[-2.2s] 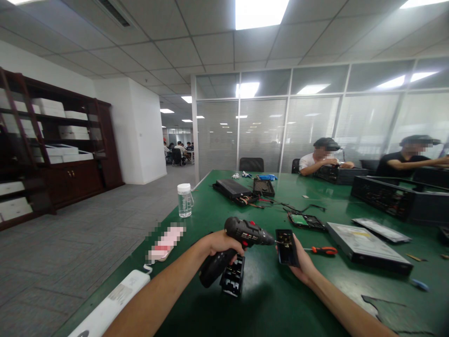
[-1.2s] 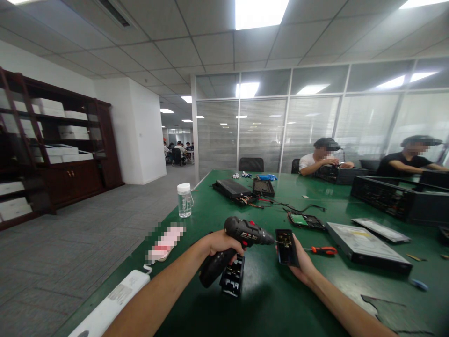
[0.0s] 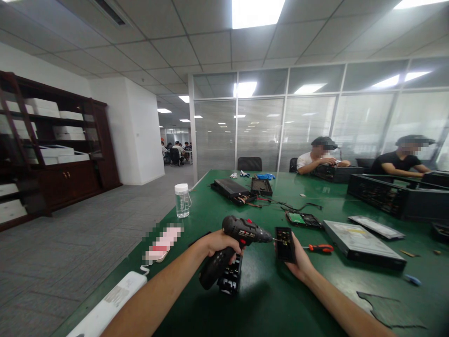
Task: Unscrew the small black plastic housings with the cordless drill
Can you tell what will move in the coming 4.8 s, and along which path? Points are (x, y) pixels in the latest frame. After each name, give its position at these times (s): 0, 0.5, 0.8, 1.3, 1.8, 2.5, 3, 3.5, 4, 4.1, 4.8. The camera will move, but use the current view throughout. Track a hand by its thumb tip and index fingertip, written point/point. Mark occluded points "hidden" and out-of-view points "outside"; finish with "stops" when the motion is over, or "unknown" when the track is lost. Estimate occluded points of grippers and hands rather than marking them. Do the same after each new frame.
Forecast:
black and red cordless drill: (237, 233) (238, 233) (238, 232) (226, 218) (237, 221) (212, 258) (203, 246) (193, 233) (189, 227) (191, 227) (195, 221)
black plastic housing with brass contacts: (284, 244) (284, 244) (286, 244) (288, 244) (289, 245) (284, 292) (305, 266) stops
black plastic housing: (230, 275) (230, 275) (230, 275) (230, 275) (230, 275) (230, 275) (230, 275) (228, 276) (226, 245) (226, 245) (235, 225)
black plastic housing: hidden hidden hidden (234, 236) (234, 236) (234, 236) (234, 236) (234, 236) (234, 236) (234, 236) (252, 226)
left hand: (241, 253)/(244, 252) (239, 254)/(243, 253) (237, 252)/(241, 252) (225, 233)/(226, 233) (226, 235)/(227, 233) (205, 263)/(208, 261) (205, 256)/(207, 255) (196, 246)/(197, 250) (195, 246)/(191, 254) (195, 246)/(192, 254) (198, 244)/(201, 243)
right hand: (290, 235)/(282, 236) (290, 235)/(281, 236) (291, 235)/(282, 236) (297, 235)/(285, 236) (296, 235)/(284, 236) (285, 273)/(272, 284) (309, 255)/(310, 264) (226, 306)/(221, 259) (223, 262)/(221, 232) (223, 259)/(225, 231) (230, 232)/(232, 223)

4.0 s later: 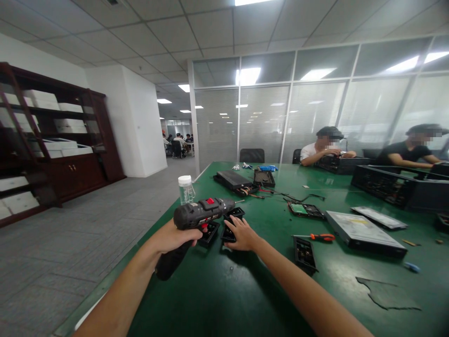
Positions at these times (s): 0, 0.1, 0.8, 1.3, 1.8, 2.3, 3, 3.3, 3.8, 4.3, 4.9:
black and red cordless drill: (196, 217) (198, 217) (202, 211) (206, 209) (208, 212) (234, 253) (233, 257) stops
black plastic housing with brass contacts: (304, 254) (304, 254) (304, 254) (304, 254) (304, 254) (304, 254) (303, 255) (297, 256) (288, 252) (281, 252) (280, 253)
black plastic housing: (229, 234) (230, 234) (238, 215) (250, 213) stops
black plastic housing: (236, 214) (236, 214) (255, 216) (259, 219) stops
black plastic housing: (209, 234) (209, 234) (209, 234) (209, 234) (236, 207) stops
left hand: (200, 235)/(197, 242) (201, 235)/(198, 242) (204, 233)/(206, 232) (206, 232)/(202, 239) (207, 236)/(211, 232) (217, 264)/(220, 252) (208, 276)/(219, 246) (261, 276)/(258, 244) (283, 256)/(288, 245) (276, 254)/(283, 246) (275, 251)/(280, 249)
right hand: (227, 249)/(225, 222) (227, 247)/(228, 221) (233, 222)/(235, 214) (200, 251)/(198, 233) (227, 214)/(227, 208) (296, 226)/(296, 220) (306, 242)/(303, 245) (302, 241)/(300, 247) (294, 244)/(293, 249) (285, 250)/(282, 247) (284, 254)/(279, 249)

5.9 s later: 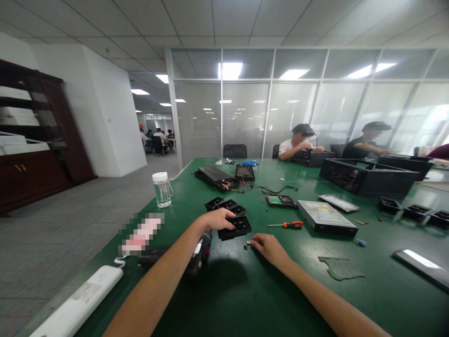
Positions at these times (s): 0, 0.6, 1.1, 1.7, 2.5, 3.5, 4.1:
black and red cordless drill: (198, 255) (198, 255) (198, 257) (195, 257) (209, 217) (226, 226) (225, 226)
black plastic housing with brass contacts: (236, 227) (257, 243) (272, 242) (273, 244) (272, 235) (271, 227) (270, 227)
left hand: (235, 230)/(240, 226) (252, 239)/(252, 236) (192, 247)/(195, 243) (184, 270)/(191, 247) (215, 236)/(218, 225) (224, 251)/(234, 242) (222, 252)/(231, 245)
right hand: (253, 242)/(252, 243) (264, 231)/(258, 230) (277, 228)/(274, 230) (282, 224)/(273, 233) (282, 219)/(267, 222) (283, 212)/(267, 214) (282, 212)/(266, 214)

